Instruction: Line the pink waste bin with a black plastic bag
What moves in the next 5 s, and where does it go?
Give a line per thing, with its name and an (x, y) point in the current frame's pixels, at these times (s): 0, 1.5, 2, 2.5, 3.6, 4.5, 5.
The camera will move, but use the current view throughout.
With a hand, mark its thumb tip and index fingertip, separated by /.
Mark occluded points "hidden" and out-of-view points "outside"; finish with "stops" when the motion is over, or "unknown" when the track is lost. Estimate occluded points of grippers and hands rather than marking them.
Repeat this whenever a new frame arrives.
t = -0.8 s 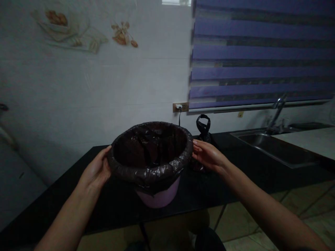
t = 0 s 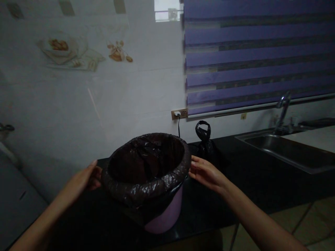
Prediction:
black plastic bin liner: (148, 171) (150, 175) (149, 177) (149, 178) (150, 176) (152, 171) (148, 168)
right hand: (189, 162)/(186, 157) (187, 143)/(175, 145) unknown

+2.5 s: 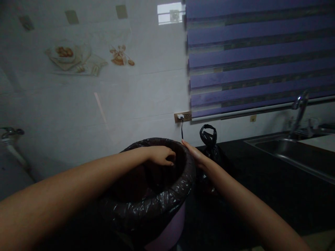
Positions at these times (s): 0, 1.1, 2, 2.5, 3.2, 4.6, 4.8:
black plastic bin liner: (149, 187) (149, 186) (148, 184) (145, 180) (153, 177) (164, 179) (164, 179)
left hand: (172, 164)/(174, 162) (179, 168)/(175, 167) (165, 193)/(165, 188) (147, 219)/(150, 207) (106, 163)/(107, 168) (145, 147)/(146, 144) (145, 148)/(146, 145)

